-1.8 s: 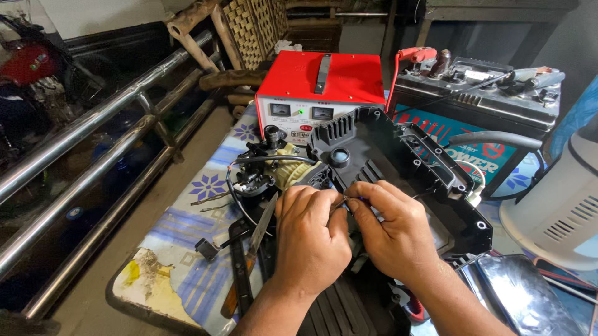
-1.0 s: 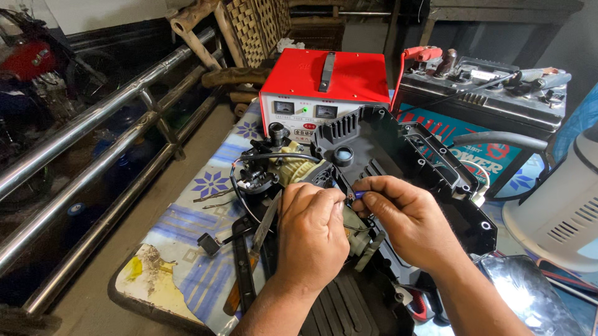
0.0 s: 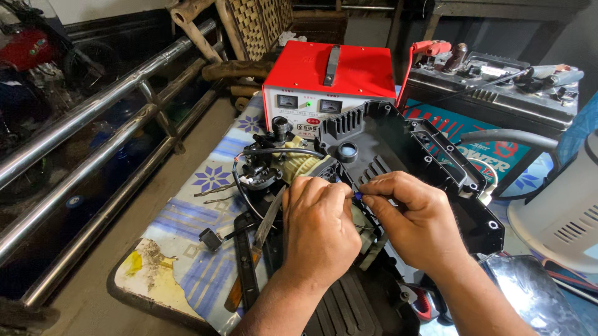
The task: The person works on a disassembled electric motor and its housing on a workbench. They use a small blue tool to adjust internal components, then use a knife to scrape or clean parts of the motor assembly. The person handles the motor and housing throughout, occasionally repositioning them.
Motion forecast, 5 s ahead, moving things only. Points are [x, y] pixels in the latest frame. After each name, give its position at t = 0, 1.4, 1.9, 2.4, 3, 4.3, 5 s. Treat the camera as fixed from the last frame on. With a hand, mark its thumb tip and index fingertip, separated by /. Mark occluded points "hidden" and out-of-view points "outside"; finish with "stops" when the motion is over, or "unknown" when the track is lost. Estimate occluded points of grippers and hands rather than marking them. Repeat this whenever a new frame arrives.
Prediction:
small blue wire connector cap: [358, 196] [358, 198] [358, 199] [358, 198] [359, 195] hidden [374, 186]
right hand: [368, 202]/[368, 192] [369, 202]/[366, 197] [366, 190]/[368, 210] [366, 200]/[366, 201] [370, 191]/[363, 196] [367, 203]/[362, 194] [378, 194]/[370, 181]

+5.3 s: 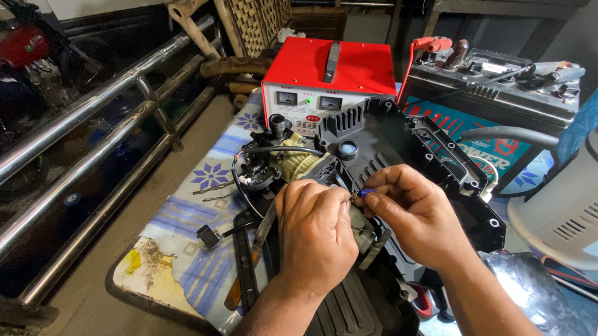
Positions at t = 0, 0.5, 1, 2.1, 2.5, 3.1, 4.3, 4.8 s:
small blue wire connector cap: [365, 193] [359, 194] [362, 191] [358, 199] [361, 200] [358, 201] [358, 199] [382, 175]
right hand: [371, 197]/[368, 184] [364, 201]/[359, 188] [363, 199]/[360, 186] [367, 204]/[361, 192] [367, 205]/[362, 193] [364, 205]/[360, 198] [365, 200]/[362, 198] [395, 177]/[386, 175]

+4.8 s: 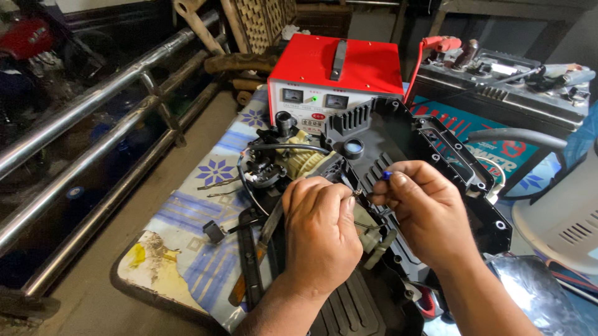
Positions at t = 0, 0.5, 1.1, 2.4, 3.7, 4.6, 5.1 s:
small blue wire connector cap: [387, 175] [384, 185] [381, 199] hidden [392, 197] [375, 194] [367, 199]
right hand: [400, 177]/[391, 175] [367, 205]/[362, 191] [369, 206]/[368, 204] [370, 209]/[368, 196] [374, 203]/[372, 199] [386, 196]/[373, 191] [377, 205]/[370, 196]

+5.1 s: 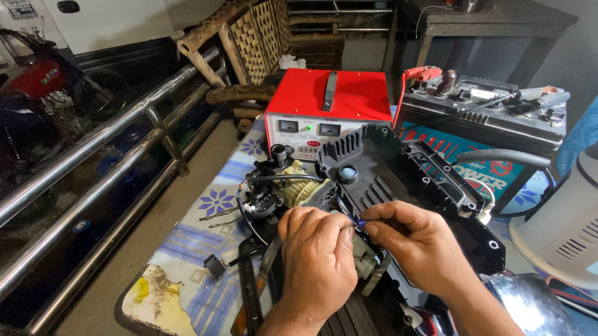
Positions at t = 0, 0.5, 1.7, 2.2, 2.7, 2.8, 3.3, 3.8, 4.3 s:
small blue wire connector cap: [362, 224] [358, 227] [379, 221] [377, 219] [380, 222] [380, 223] [383, 227] hidden hidden
right hand: [371, 230]/[365, 221] [366, 231]/[365, 225] [390, 214]/[378, 217] [391, 213]/[378, 212] [383, 215]/[370, 207] [371, 231]/[362, 217] [365, 232]/[368, 236] [367, 226]/[373, 240] [382, 212]/[381, 235]

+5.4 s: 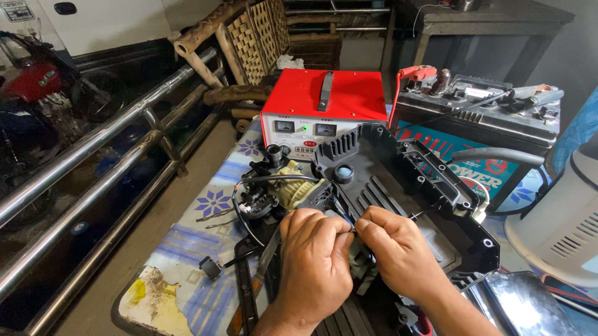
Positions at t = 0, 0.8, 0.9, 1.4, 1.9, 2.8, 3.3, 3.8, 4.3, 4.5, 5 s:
small blue wire connector cap: hidden hidden [375, 212] [366, 217] [367, 219] [363, 222] stops
right hand: [362, 224]/[367, 243] [368, 225]/[356, 217] [380, 217]/[361, 199] [375, 212]/[361, 211] [379, 213]/[354, 210] [373, 217]/[362, 213] [374, 219]/[367, 216] [374, 218]/[365, 216] [372, 215]/[366, 219] [374, 216]/[366, 214] [371, 217]/[366, 228]

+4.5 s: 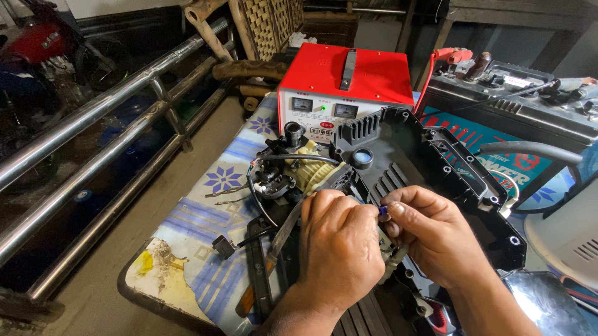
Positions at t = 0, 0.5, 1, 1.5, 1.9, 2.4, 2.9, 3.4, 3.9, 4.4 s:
left hand: [372, 219]/[373, 220] [371, 221]/[372, 221] [373, 220]/[372, 218] [374, 219]/[373, 219] [370, 216]/[368, 209] stops
right hand: [397, 205]/[388, 203] [394, 206]/[387, 218] [398, 209]/[391, 202] [391, 202]/[383, 216] [394, 202]/[387, 212] [393, 209]/[384, 208] [390, 202]/[381, 217] [390, 210]/[381, 212] [385, 203]/[382, 223] [387, 209]/[378, 217]

